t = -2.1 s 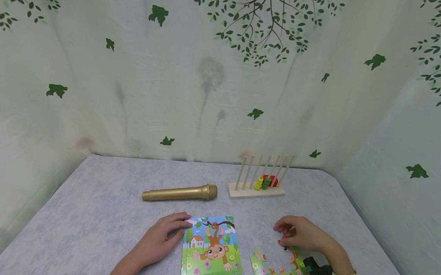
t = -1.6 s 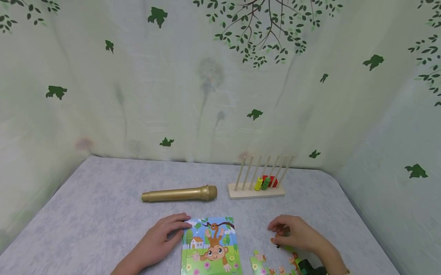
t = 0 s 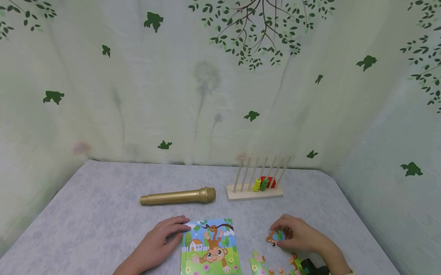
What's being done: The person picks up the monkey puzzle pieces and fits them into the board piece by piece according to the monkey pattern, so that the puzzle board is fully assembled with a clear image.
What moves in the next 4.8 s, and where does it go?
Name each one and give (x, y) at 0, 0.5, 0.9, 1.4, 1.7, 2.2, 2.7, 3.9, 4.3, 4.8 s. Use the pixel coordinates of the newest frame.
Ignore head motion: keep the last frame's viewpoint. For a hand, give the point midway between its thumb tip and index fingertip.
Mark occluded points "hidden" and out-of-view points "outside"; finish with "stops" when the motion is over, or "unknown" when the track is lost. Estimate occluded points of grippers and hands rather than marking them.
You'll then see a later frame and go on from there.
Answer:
puzzle piece with monkey eye and blue sky: (276, 238) (273, 236) (269, 234) (267, 233) (265, 233) (261, 232) (256, 235) (241, 231) (236, 237) (231, 237)
right hand: (266, 238) (261, 234) (259, 233) (256, 232) (254, 231) (249, 231) (245, 233) (230, 228) (226, 232) (220, 237)

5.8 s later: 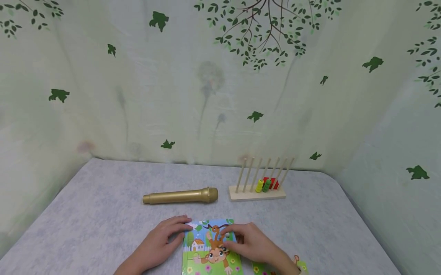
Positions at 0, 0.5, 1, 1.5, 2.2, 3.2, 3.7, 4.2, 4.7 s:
right hand: (215, 239) (211, 241) (209, 240) (210, 241) (211, 238) (231, 229) (245, 234) (250, 250) (249, 262)

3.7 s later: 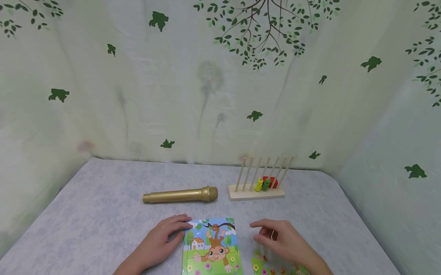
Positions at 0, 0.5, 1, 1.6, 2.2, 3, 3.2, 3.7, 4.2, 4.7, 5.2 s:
green corner puzzle piece with yellow flower: (260, 264) (260, 264) (259, 262) (260, 260) (260, 262) (257, 253) (255, 250) (252, 246) (244, 242) (237, 235) (232, 230)
right hand: (245, 233) (250, 248) (248, 261) (250, 262) (251, 263) (246, 256) (243, 253) (240, 247) (234, 243) (227, 238) (223, 232)

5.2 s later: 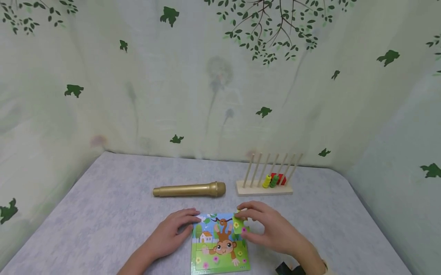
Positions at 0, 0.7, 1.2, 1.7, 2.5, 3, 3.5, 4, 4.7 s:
green corner puzzle piece with yellow flower: (241, 225) (224, 236) (213, 247) (207, 256) (205, 259) stops
right hand: (231, 226) (215, 233) (206, 247) (201, 258) (198, 261) (197, 262) (197, 263) (197, 260) (197, 257)

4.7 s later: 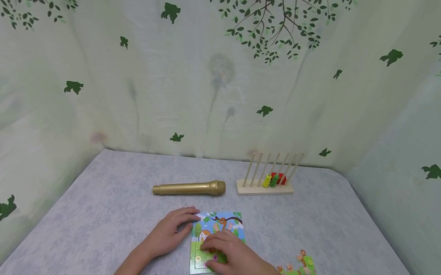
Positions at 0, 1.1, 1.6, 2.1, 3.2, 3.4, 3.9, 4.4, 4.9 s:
right hand: (197, 256) (221, 245) (235, 241) (252, 241) (277, 242) (281, 245) (284, 256) (285, 263) (285, 267)

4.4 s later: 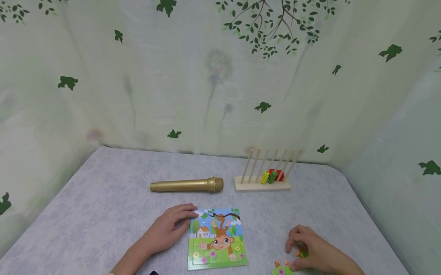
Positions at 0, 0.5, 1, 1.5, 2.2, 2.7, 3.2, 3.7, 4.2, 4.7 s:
green edge puzzle piece with pink flower: (283, 269) (283, 269) (284, 269) (277, 259) (271, 250) (267, 246) (263, 247) (261, 243) (256, 238) (246, 232)
right hand: (282, 259) (283, 262) (282, 265) (273, 255) (265, 250) (260, 248) (257, 250) (254, 245) (250, 240) (241, 233)

